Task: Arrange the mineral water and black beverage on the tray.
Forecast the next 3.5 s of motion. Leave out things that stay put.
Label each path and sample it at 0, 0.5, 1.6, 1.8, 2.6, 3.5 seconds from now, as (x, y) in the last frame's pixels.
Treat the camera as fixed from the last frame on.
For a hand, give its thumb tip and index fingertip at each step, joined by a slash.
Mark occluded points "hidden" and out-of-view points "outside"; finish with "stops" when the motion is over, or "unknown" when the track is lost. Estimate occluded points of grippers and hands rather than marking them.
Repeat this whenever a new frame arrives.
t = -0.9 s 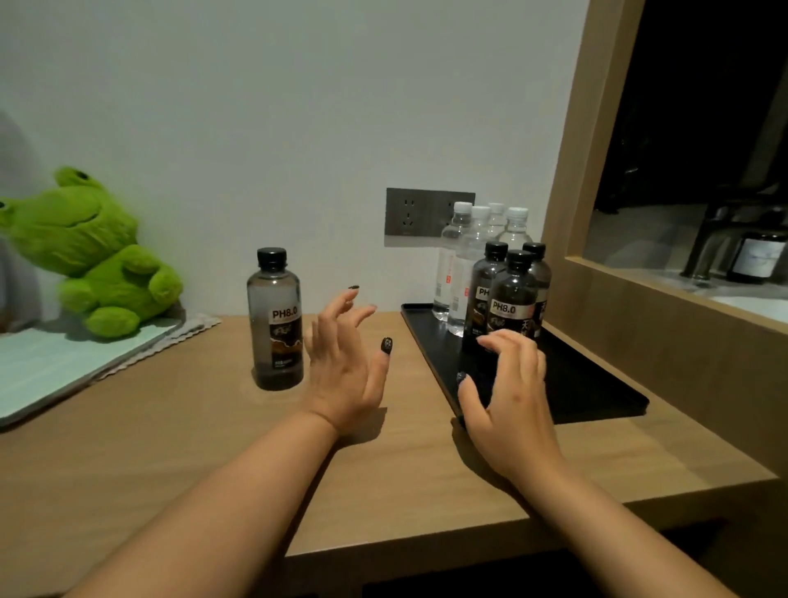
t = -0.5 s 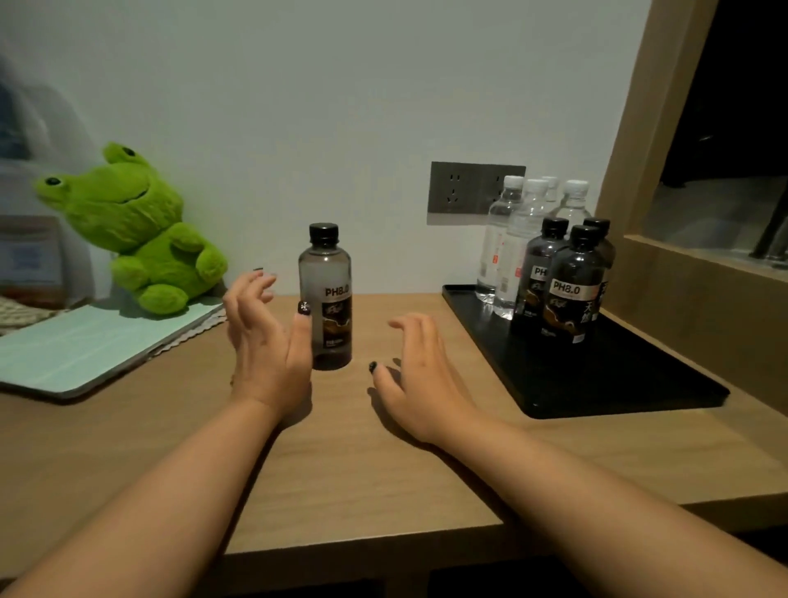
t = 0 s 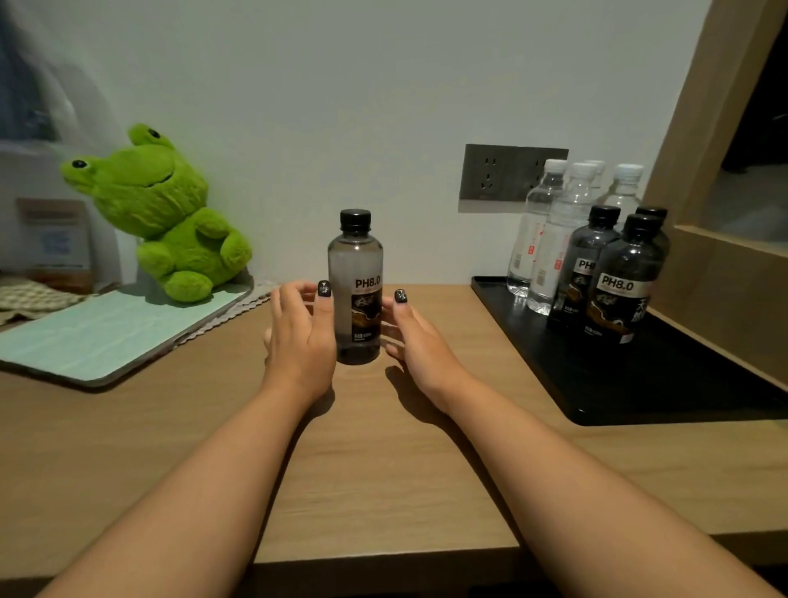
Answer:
dark PH8.0 bottle with black cap: (356, 289) (364, 296) (477, 329) (547, 332) (726, 303) (679, 282)
left hand: (325, 288)/(319, 290) (317, 290)/(356, 305) (445, 352)/(462, 361) (516, 356)/(498, 308) (596, 344)/(579, 289) (578, 323)/(557, 281)
right hand: (392, 296)/(369, 296) (359, 357)/(387, 302) (462, 387)/(491, 329) (518, 386)/(552, 330) (701, 355)/(729, 315) (653, 333)/(685, 283)

